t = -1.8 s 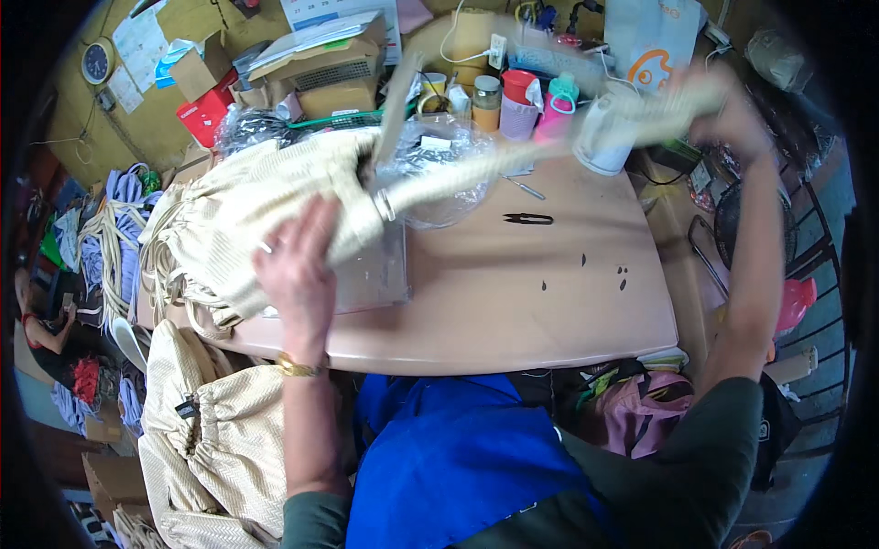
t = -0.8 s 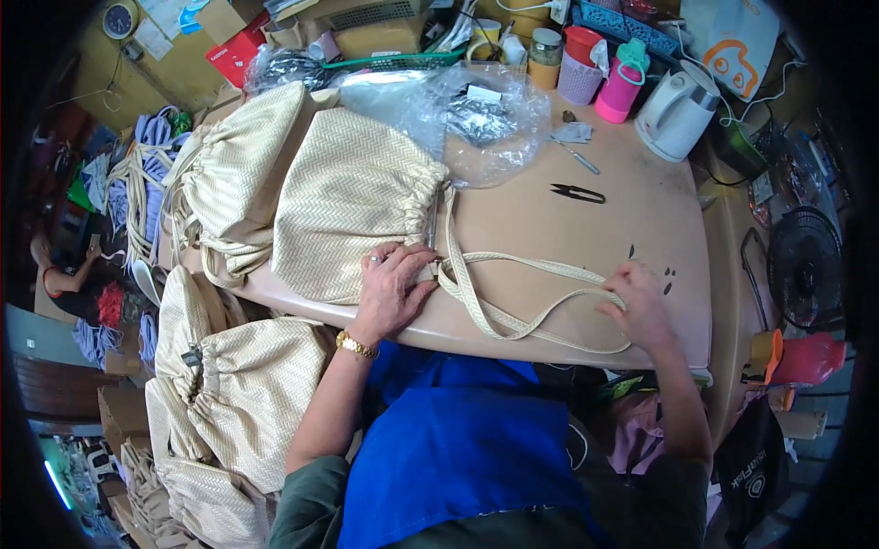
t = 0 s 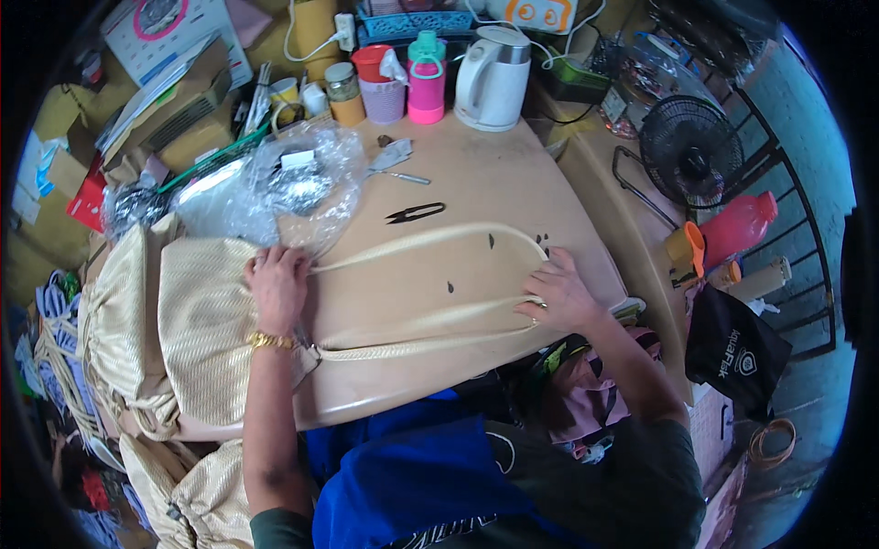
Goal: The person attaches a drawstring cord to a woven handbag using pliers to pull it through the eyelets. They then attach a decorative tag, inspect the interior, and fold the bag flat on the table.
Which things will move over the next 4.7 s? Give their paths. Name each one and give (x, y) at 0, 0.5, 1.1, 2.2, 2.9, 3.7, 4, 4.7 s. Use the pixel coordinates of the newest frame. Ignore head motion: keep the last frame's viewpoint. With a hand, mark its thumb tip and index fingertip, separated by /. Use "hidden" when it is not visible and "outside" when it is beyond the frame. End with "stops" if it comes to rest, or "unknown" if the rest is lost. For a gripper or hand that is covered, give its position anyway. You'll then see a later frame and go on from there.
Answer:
left hand: (303, 262)/(300, 255) (369, 358)/(362, 334) (331, 363)/(319, 356) (355, 369)/(330, 334) (334, 362)/(318, 336) (323, 364)/(309, 344) (345, 379)/(329, 335) (324, 373)/(309, 366)
right hand: (524, 300)/(531, 294) (546, 336)/(540, 310) (549, 313)/(542, 292) (577, 257)/(555, 260) (570, 259)/(568, 258) (559, 315)/(559, 311) (497, 311)/(496, 299) (533, 289)/(539, 274)

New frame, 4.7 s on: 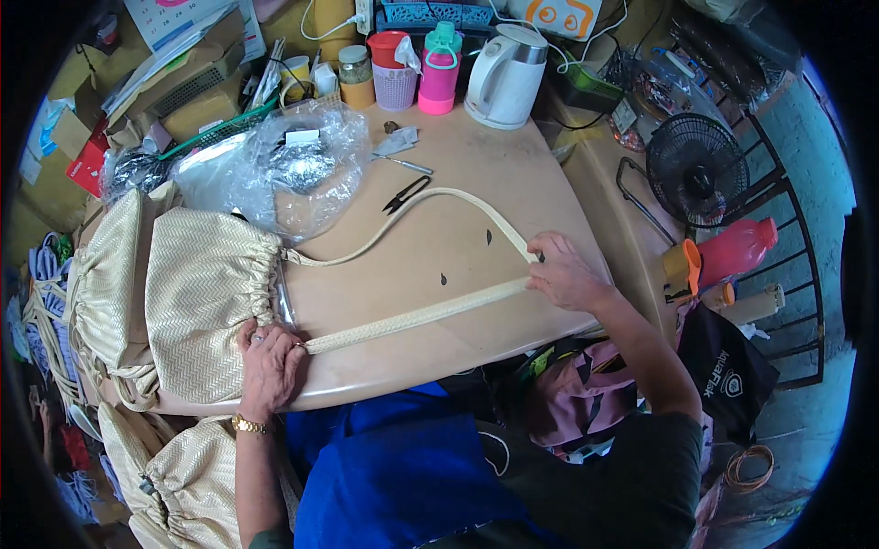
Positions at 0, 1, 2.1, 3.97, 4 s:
left hand: (309, 354)/(295, 347) (372, 348)/(372, 323) (370, 339)/(356, 313) (274, 346)/(270, 298) (274, 347)/(270, 297)
right hand: (527, 289)/(535, 275) (554, 322)/(558, 309) (421, 336)/(419, 330) (372, 366)/(344, 335) (365, 355)/(342, 332)

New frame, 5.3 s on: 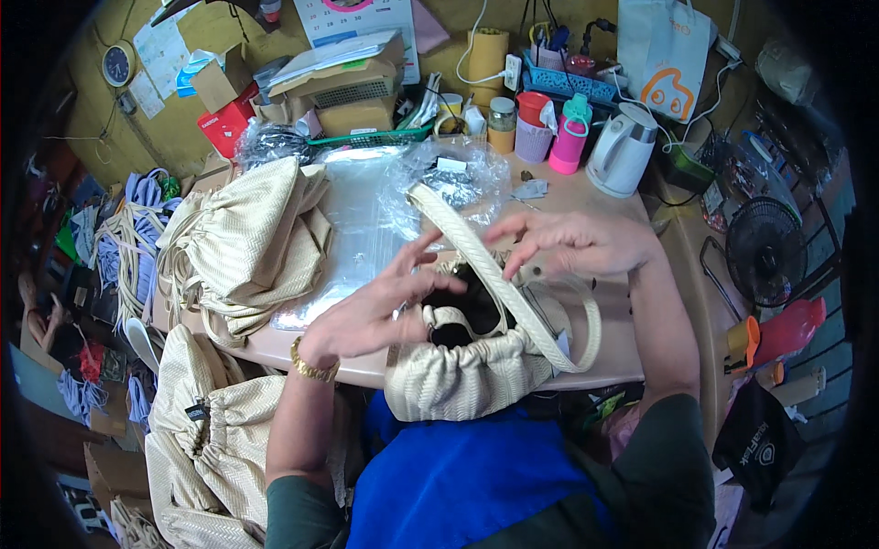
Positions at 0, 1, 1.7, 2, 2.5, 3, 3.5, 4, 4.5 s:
cream woven handbag with strap: (464, 354) (484, 376) (491, 367) (495, 364) (511, 366) (470, 367) (448, 343) (467, 346) (430, 354)
left hand: (443, 329)/(450, 291) (439, 378)/(445, 347) (430, 363)/(443, 350) (426, 372)/(442, 362) (441, 380)/(459, 379) (400, 379)/(425, 376) (357, 350)/(370, 333) (419, 381)/(429, 350) (429, 289)/(422, 278)
right hand: (546, 267)/(512, 260) (651, 210)/(642, 160) (529, 290)/(529, 289) (498, 331)/(466, 316) (493, 327)/(473, 329) (519, 310)/(448, 286) (487, 282)/(468, 264) (464, 359)/(479, 339) (467, 371)/(471, 344)

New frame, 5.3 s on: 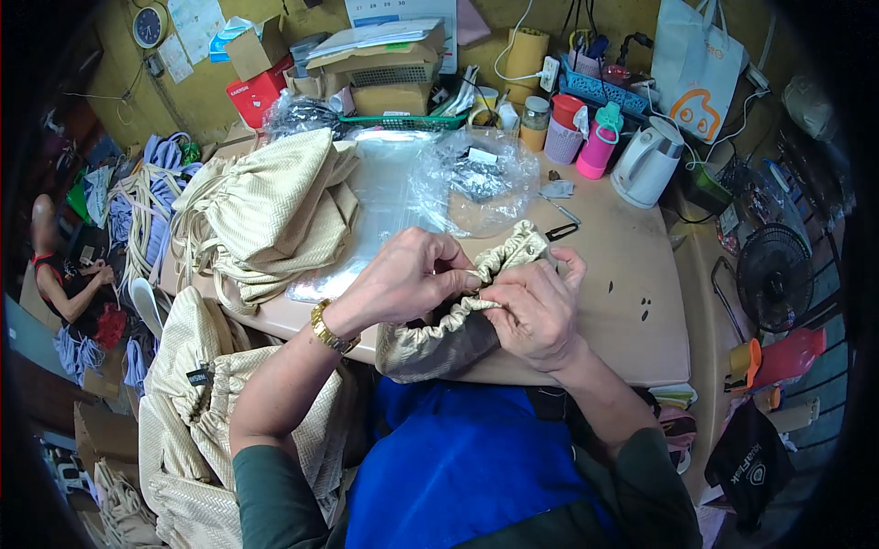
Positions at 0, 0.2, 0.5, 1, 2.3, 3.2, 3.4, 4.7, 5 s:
cream woven handbag with strap: (446, 323) (446, 328) (448, 334) (478, 336) (483, 308) stops
small grey cloth: (558, 188) (558, 188) (558, 188) (558, 188) (558, 188) (546, 270) (526, 300) (485, 288) (510, 388)
left hand: (473, 283)/(460, 281) (472, 296)/(460, 288) (463, 318)/(462, 284) (419, 350)/(393, 336) (399, 308)/(398, 313) (488, 353)/(489, 325) (491, 353)/(491, 324) (486, 342)/(478, 318) (480, 337)/(478, 321)
right hand: (491, 303)/(492, 300) (489, 305)/(498, 303) (488, 309)/(500, 294) (545, 304)/(568, 285) (562, 291)/(558, 300) (549, 274)/(554, 274) (505, 327)/(504, 324) (482, 287)/(485, 291) (519, 386)/(521, 388)

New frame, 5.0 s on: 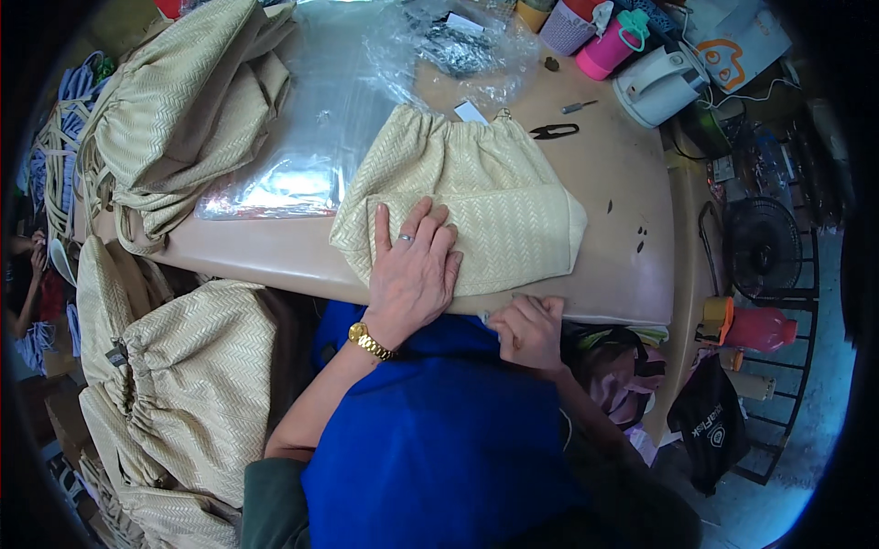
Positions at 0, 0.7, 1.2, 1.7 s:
small grey cloth: (488, 318) (458, 282) (505, 279) (544, 105)
left hand: (453, 255)/(452, 232) (445, 252)/(451, 232) (435, 252)/(446, 233) (356, 256)/(340, 217)
right hand: (499, 318)/(502, 321) (465, 283)/(466, 285) (517, 285)/(515, 285) (575, 145)/(575, 136)

